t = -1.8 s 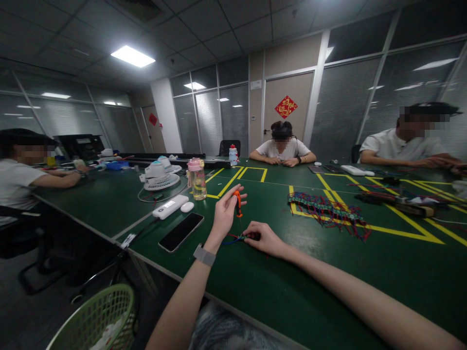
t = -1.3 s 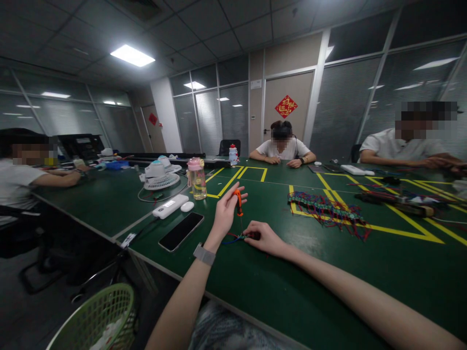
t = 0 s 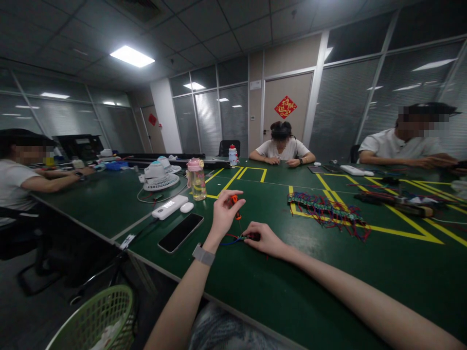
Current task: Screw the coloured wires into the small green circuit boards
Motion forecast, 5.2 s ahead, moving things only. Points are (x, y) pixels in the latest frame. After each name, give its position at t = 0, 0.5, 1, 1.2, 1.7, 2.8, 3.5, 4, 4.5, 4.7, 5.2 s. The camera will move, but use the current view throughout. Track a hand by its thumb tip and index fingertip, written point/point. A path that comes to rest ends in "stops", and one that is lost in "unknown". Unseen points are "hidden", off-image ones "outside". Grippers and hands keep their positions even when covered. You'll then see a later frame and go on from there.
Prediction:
left hand: (244, 200)/(243, 192) (249, 201)/(248, 197) (245, 204)/(250, 192) (245, 205)/(251, 192) (243, 196)/(248, 193) (232, 195)/(236, 185) (234, 198)/(236, 189) (234, 197)/(238, 185) (239, 199)/(239, 186) (238, 198)/(240, 189) (235, 197)/(240, 186)

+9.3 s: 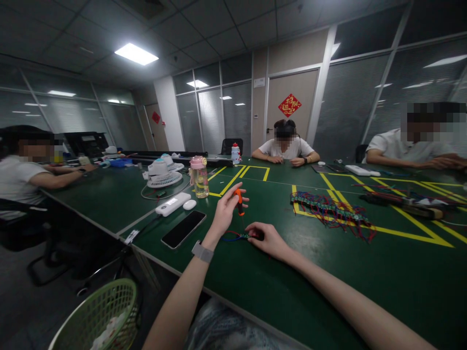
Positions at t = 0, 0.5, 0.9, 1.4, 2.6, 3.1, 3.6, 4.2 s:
orange-handled screwdriver: (240, 206) (241, 205) (241, 205) (241, 207) (241, 205) (223, 199) (238, 232) (239, 233)
left hand: (239, 195)/(242, 184) (238, 195)/(242, 183) (239, 195)/(241, 184) (241, 197)/(244, 186) (243, 193)/(244, 182) (234, 193)/(237, 185) (242, 240)/(245, 237) (243, 242)/(246, 239)
right hand: (250, 240)/(245, 233) (250, 239)/(246, 233) (250, 239)/(246, 233) (251, 239)/(246, 234) (250, 238)/(245, 240) (250, 239)/(243, 236) (251, 237)/(249, 240) (251, 239)/(248, 244)

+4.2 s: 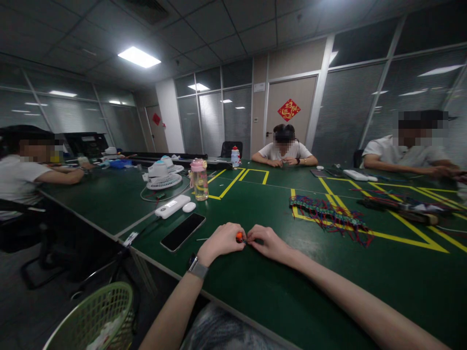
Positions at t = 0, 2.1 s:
orange-handled screwdriver: (238, 236) (225, 223)
small green circuit board with coloured wires: (246, 241) (381, 255)
left hand: (242, 245)/(245, 242) (233, 216)/(235, 216)
right hand: (250, 242)/(247, 248) (391, 261)/(389, 261)

